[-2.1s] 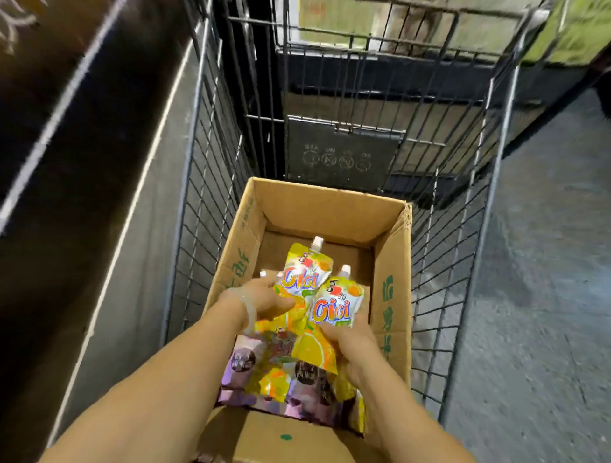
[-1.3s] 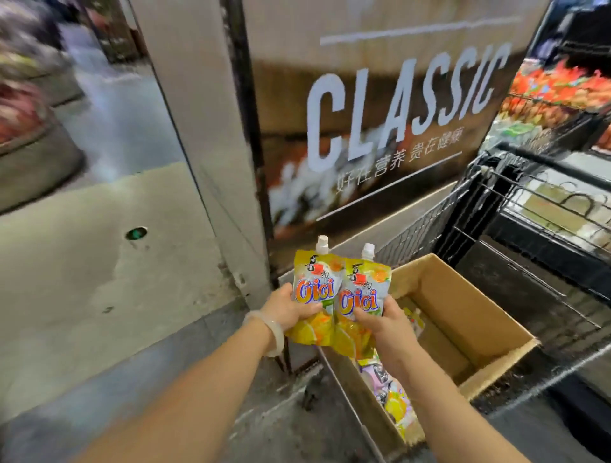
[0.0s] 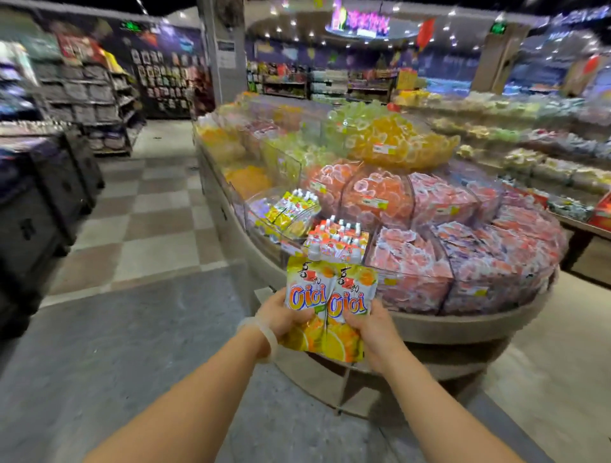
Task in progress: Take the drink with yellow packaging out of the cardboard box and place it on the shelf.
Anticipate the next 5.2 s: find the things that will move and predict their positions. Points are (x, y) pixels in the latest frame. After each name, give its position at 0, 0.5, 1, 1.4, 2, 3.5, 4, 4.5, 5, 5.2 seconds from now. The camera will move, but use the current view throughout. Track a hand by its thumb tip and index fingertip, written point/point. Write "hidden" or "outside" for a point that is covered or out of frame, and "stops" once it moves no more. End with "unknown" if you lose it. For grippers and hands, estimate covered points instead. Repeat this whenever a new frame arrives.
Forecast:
yellow Cici drink pouch: (307, 302) (275, 219) (270, 189) (277, 209) (279, 209) hidden hidden hidden hidden hidden
yellow Cici drink pouch: (347, 311) (303, 221) (288, 196) (293, 218) (289, 213) hidden hidden hidden hidden hidden
left hand: (314, 315)/(310, 297) (281, 225)/(278, 216) (270, 193)/(272, 188) (278, 210)/(282, 206) (279, 213)/(288, 197) (355, 305)/(396, 296) outside unknown
right hand: (340, 314)/(344, 296) (297, 224)/(300, 214) (282, 195)/(289, 195) (289, 216)/(296, 216) (286, 215)/(302, 204) (376, 342)/(410, 340) outside unknown

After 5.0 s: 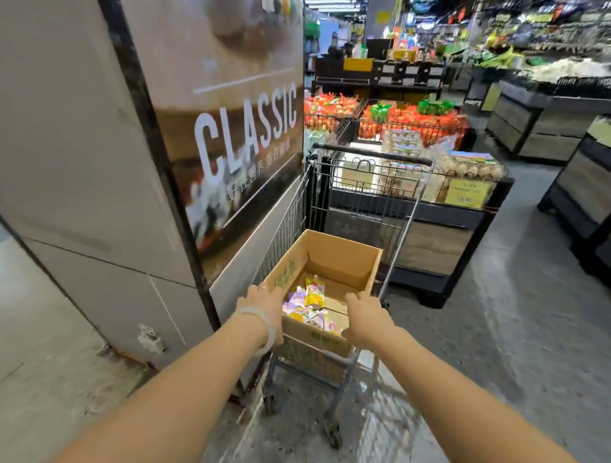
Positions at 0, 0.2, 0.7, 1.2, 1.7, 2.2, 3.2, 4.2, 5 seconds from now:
yellow Cici drink pouch: (298, 313) (298, 313) (298, 313) (298, 313) (303, 311) (301, 278) (196, 325) hidden hidden
yellow Cici drink pouch: (325, 322) (325, 322) (325, 322) (325, 322) (319, 320) (321, 277) (238, 292) hidden hidden
left hand: (280, 337)/(278, 295) (295, 300)/(295, 274) (304, 273)/(303, 261) (306, 314)/(294, 312) (308, 310)/(295, 308) (306, 282)/(303, 281) (209, 322)/(198, 318) unknown
right hand: (344, 328)/(350, 305) (346, 304)/(351, 288) (335, 283)/(340, 277) (333, 323)/(335, 328) (312, 316)/(328, 325) (319, 278)/(316, 279) (233, 295)/(227, 287) unknown

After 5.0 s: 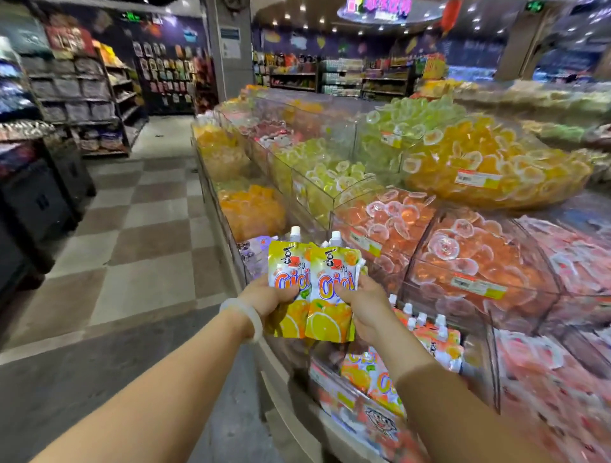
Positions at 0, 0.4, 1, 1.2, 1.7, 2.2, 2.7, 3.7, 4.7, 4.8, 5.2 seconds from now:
yellow Cici drink pouch: (288, 289) (292, 257) (289, 276) (289, 278) (283, 269) hidden hidden hidden hidden hidden hidden
yellow Cici drink pouch: (332, 293) (315, 268) (305, 290) (300, 285) (299, 285) hidden hidden hidden hidden hidden hidden
left hand: (300, 289)/(297, 281) (292, 263)/(297, 258) (288, 274)/(296, 258) (283, 290)/(305, 265) (281, 288)/(307, 260) (378, 369)/(429, 328) unknown
right hand: (334, 288)/(334, 275) (314, 259)/(315, 260) (307, 289)/(329, 283) (286, 292)/(309, 276) (282, 289)/(311, 270) (405, 372)/(461, 362) unknown

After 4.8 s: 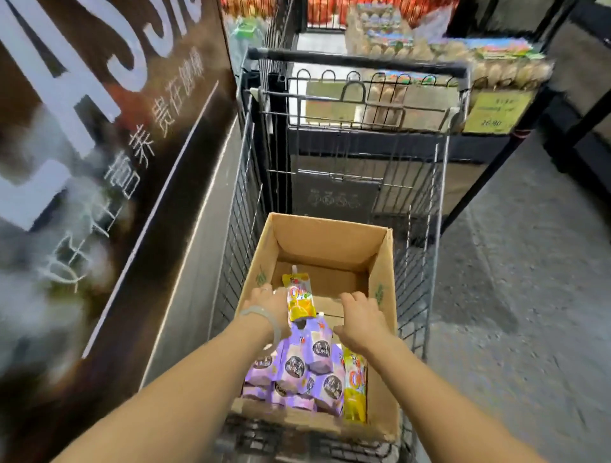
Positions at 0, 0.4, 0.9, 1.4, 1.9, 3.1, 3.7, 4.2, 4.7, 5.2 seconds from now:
yellow Cici drink pouch: (300, 296) (300, 296) (300, 293) (294, 300) (290, 292) outside hidden hidden hidden hidden
yellow Cici drink pouch: (354, 384) (354, 384) (347, 374) (337, 327) (334, 317) outside hidden hidden hidden hidden
left hand: (286, 325)/(281, 297) (295, 320)/(287, 299) (304, 304)/(292, 301) (297, 310)/(289, 308) (295, 308)/(289, 291) outside unknown
right hand: (332, 325)/(340, 300) (337, 329)/(342, 320) (348, 338)/(348, 335) (339, 321)/(350, 312) (325, 314)/(330, 310) outside unknown

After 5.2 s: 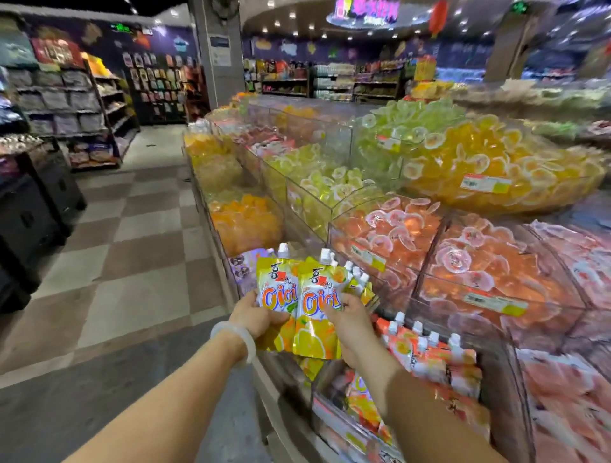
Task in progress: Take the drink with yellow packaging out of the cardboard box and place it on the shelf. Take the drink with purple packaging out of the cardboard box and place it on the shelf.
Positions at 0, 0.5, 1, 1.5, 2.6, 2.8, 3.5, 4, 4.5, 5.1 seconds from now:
yellow Cici drink pouch: (278, 303) (295, 295) (290, 295) (293, 296) hidden hidden hidden hidden hidden hidden
yellow Cici drink pouch: (319, 309) (322, 313) (316, 323) (314, 319) hidden hidden hidden hidden hidden hidden
left hand: (288, 319)/(277, 301) (297, 306)/(297, 293) (278, 323)/(301, 286) (285, 319)/(310, 283) unknown
right hand: (322, 305)/(329, 296) (328, 310)/(355, 294) (306, 334)/(330, 303) (295, 326)/(320, 296) unknown

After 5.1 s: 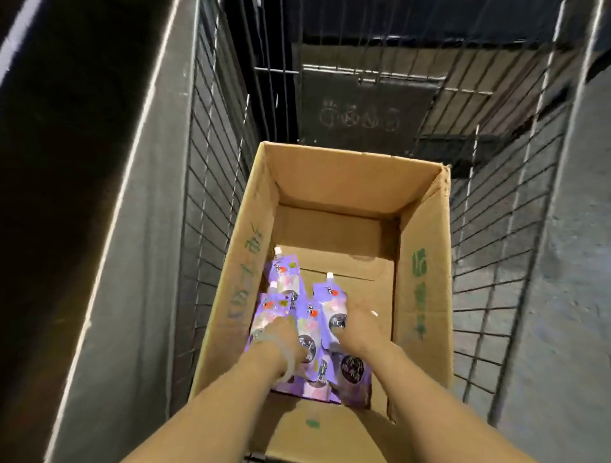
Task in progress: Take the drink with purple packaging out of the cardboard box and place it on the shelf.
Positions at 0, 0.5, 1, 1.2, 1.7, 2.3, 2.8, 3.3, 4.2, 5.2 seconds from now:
purple taro drink pouch: (307, 336) (308, 336) (300, 332) (299, 316) (300, 310) hidden hidden hidden hidden hidden
purple taro drink pouch: (332, 313) (332, 323) (326, 340) (337, 311) (363, 287) outside hidden hidden hidden hidden
left hand: (304, 347)/(289, 328) (311, 358)/(294, 343) (301, 351)/(290, 328) (314, 339)/(291, 309) (328, 352)/(312, 317) unknown
right hand: (339, 327)/(343, 318) (335, 343)/(344, 339) (321, 363)/(322, 342) (332, 311)/(328, 305) (359, 303)/(370, 279) outside unknown

